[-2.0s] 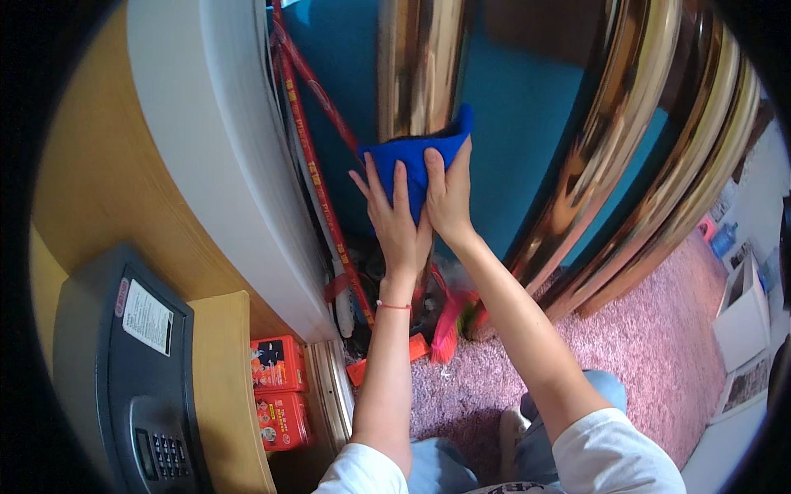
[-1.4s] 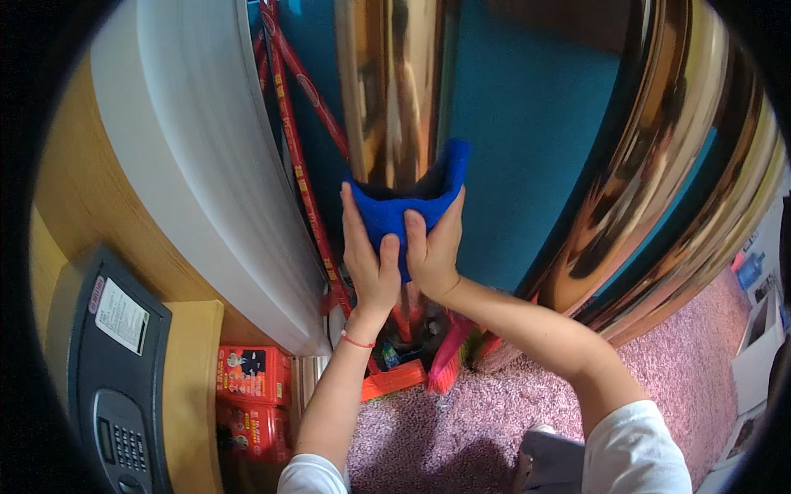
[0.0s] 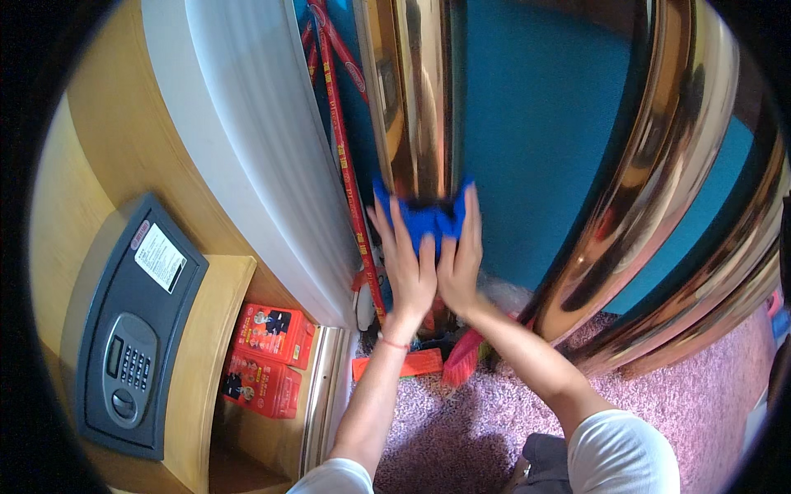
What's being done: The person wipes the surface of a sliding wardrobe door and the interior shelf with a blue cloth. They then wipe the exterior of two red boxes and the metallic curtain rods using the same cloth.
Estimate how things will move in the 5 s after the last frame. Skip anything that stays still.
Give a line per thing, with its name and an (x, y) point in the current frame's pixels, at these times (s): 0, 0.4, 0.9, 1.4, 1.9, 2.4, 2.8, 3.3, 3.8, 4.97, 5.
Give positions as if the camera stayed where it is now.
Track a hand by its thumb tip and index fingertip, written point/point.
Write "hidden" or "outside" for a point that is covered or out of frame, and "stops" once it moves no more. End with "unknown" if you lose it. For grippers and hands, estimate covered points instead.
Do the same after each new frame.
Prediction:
blue cloth: (424, 224) (421, 256) (628, 275) (559, 312) (575, 311) (515, 364) (570, 320) (510, 368) (525, 356) (549, 331) (557, 325)
left hand: (428, 234)/(385, 201) (419, 265)/(389, 237) (614, 301)/(569, 217) (560, 337)/(537, 292) (574, 331)/(552, 279) (517, 373)/(503, 344) (565, 343)/(560, 305) (510, 384)/(515, 365) (525, 357)/(511, 328) (550, 350)/(538, 313) (556, 348)/(545, 307)
right hand: (449, 232)/(468, 190) (441, 265)/(451, 228) (640, 305)/(649, 290) (578, 327)/(604, 290) (586, 319)/(613, 290) (518, 371)/(539, 349) (562, 336)/(598, 313) (522, 382)/(521, 370) (525, 372)/(528, 365) (549, 354)/(556, 339) (555, 348)/(564, 332)

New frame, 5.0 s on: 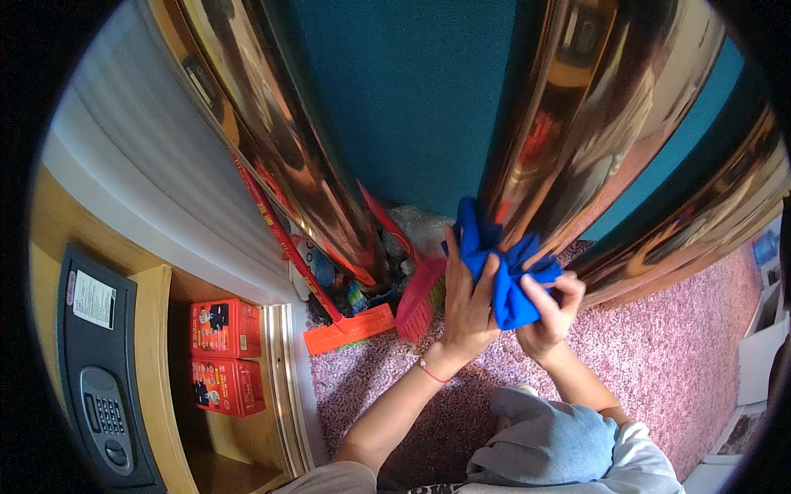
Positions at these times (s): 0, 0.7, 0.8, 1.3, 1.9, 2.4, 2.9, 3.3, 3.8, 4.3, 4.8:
blue cloth: (507, 269) (509, 267) (511, 267) (477, 313) (474, 293) (318, 223) (311, 204) (309, 194) (318, 209) stops
left hand: (512, 295)/(486, 251) (521, 292)/(539, 281) (524, 291)/(539, 281) (467, 327)/(441, 297) (476, 309)/(449, 274) (328, 214)/(238, 195) (338, 212)/(302, 175) (339, 221)/(303, 175) (337, 240)/(315, 196) (297, 174)/(293, 185) (300, 175)/(292, 188)
right hand: (511, 296)/(516, 280) (531, 276)/(553, 264) (532, 277)/(550, 261) (494, 320)/(502, 300) (468, 328)/(477, 304) (385, 249)/(377, 219) (372, 240)/(341, 212) (368, 225)/(347, 205) (372, 225)/(354, 207) (369, 225)/(353, 208) (366, 223)/(352, 208)

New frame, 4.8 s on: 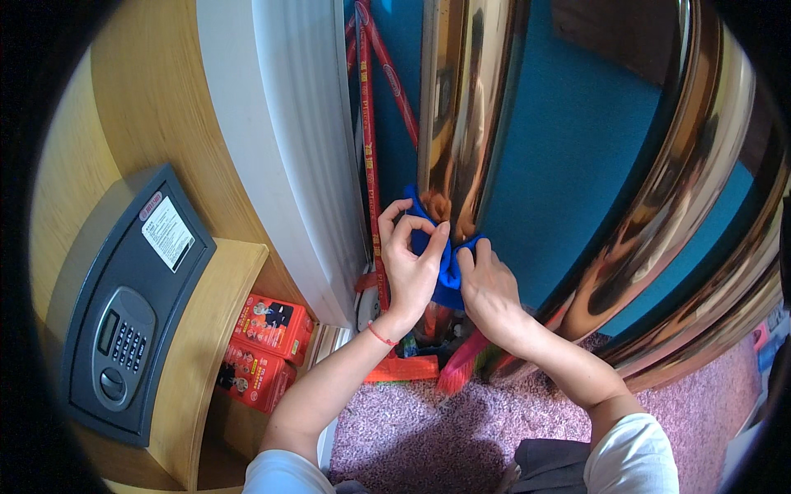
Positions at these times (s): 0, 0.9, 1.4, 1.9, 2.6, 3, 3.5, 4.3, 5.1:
blue cloth: (446, 261) (446, 260) (446, 260) (441, 255) (438, 258) (437, 257) (440, 234) (439, 269) (447, 230)
left hand: (441, 226)/(431, 234) (442, 226)/(433, 234) (442, 224)/(434, 234) (428, 256)/(435, 243) (442, 289)/(450, 247) (439, 294)/(453, 256) (453, 274)/(468, 234) (443, 298)/(454, 258) (441, 200)/(427, 182)
right hand: (472, 280)/(469, 265) (470, 277)/(469, 264) (468, 275)/(469, 264) (469, 279)/(469, 260) (466, 287)/(462, 258) (466, 288)/(463, 255) (478, 269)/(479, 234) (473, 294)/(467, 266) (473, 256)/(467, 222)

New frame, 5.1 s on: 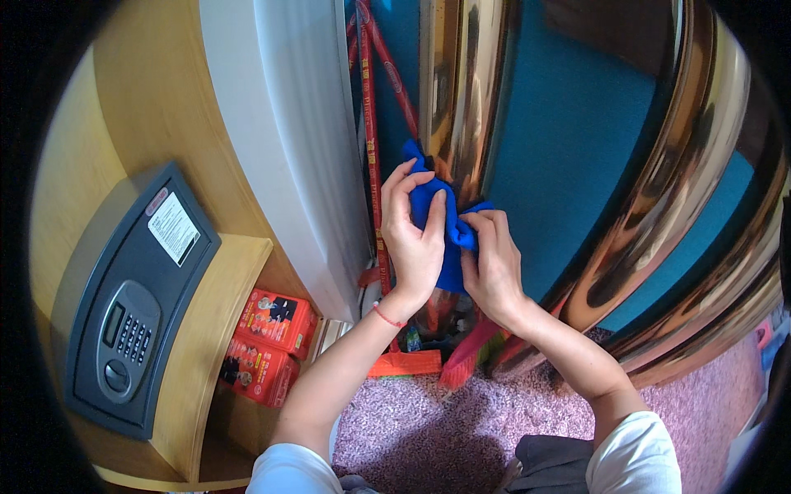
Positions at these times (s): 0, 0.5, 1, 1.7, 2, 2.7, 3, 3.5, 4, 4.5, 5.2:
blue cloth: (446, 222) (383, 247) (287, 211) (214, 277) (217, 293) (524, 393) (736, 351) (715, 270) (740, 263) (632, 360) (656, 335)
left hand: (440, 194)/(427, 176) (358, 207)/(342, 204) (325, 209)/(281, 184) (228, 276)/(190, 270) (218, 311)/(186, 299) (416, 393)/(420, 362) (675, 324)/(687, 315) (693, 275)/(678, 233) (746, 256)/(708, 184) (635, 366)/(602, 319) (657, 348)/(625, 289)
right hand: (473, 249)/(466, 215) (401, 261)/(405, 238) (337, 242)/(310, 207) (236, 252)/(227, 224) (233, 317)/(228, 296) (547, 432)/(624, 353) unknown

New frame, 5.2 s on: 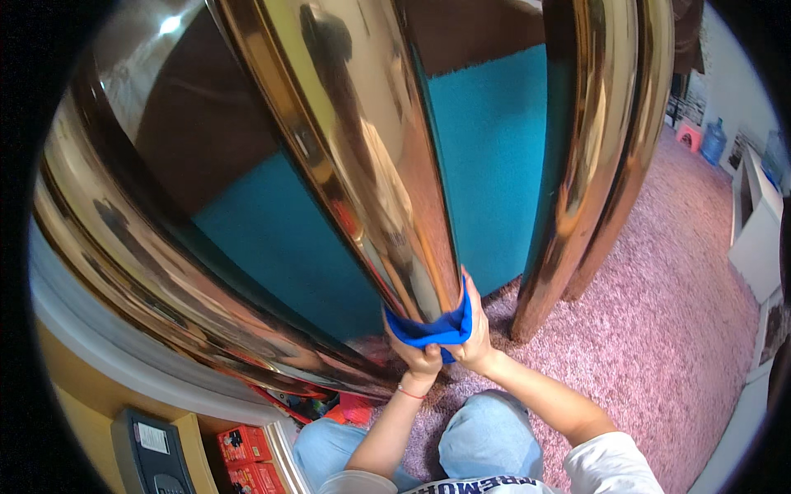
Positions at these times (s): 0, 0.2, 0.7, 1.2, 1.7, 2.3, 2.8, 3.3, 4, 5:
blue cloth: (433, 331) (455, 363) (433, 329) (461, 366) (398, 222) (433, 316) (419, 231) (434, 324) (460, 359) (347, 383)
left hand: (436, 346)/(382, 306) (459, 366)/(418, 338) (442, 338)/(394, 300) (462, 365)/(424, 346) (423, 229)/(295, 159) (447, 325)/(428, 297) (380, 260)/(381, 219) (450, 328)/(395, 289) (466, 355)/(421, 331) (355, 387)/(301, 362)
right hand: (429, 338)/(468, 276) (456, 368)/(471, 320) (438, 329)/(481, 275) (468, 362)/(478, 332) (430, 197)/(496, 103) (440, 312)/(471, 277) (376, 262)/(342, 209) (449, 320)/(446, 306) (472, 348)/(483, 325) (354, 379)/(367, 332)

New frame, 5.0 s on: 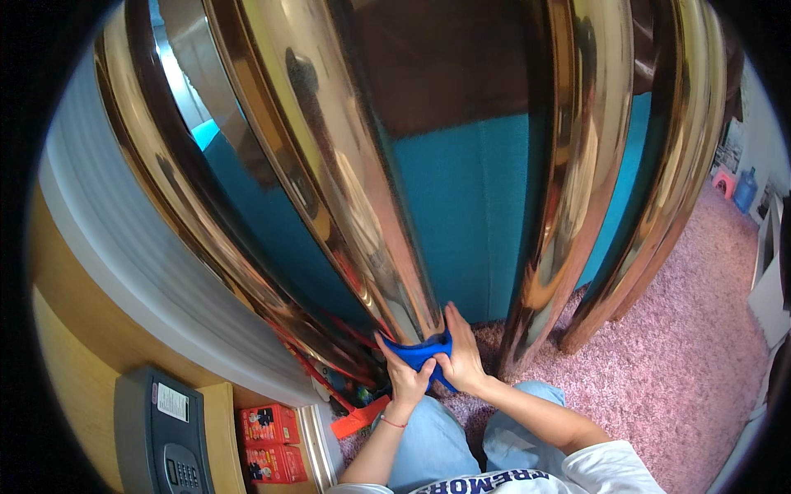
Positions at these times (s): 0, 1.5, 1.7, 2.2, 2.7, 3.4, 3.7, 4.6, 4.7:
blue cloth: (421, 356) (337, 151) (385, 260) (406, 333) (410, 338) (386, 282) (415, 354) (416, 350) (426, 364)
left hand: (433, 359)/(372, 331) (418, 158)/(405, 133) (438, 267)/(424, 243) (437, 331)/(432, 310) (435, 338)/(432, 317) (406, 285)/(384, 246) (420, 370)/(377, 332) (422, 370)/(369, 325) (425, 384)/(407, 343)
right hand: (430, 352)/(451, 307) (404, 184)/(390, 203) (426, 275)/(421, 285) (376, 476)/(349, 449) outside (426, 323)/(454, 277) (420, 361)/(452, 322) (422, 358)/(446, 315) (422, 371)/(451, 336)

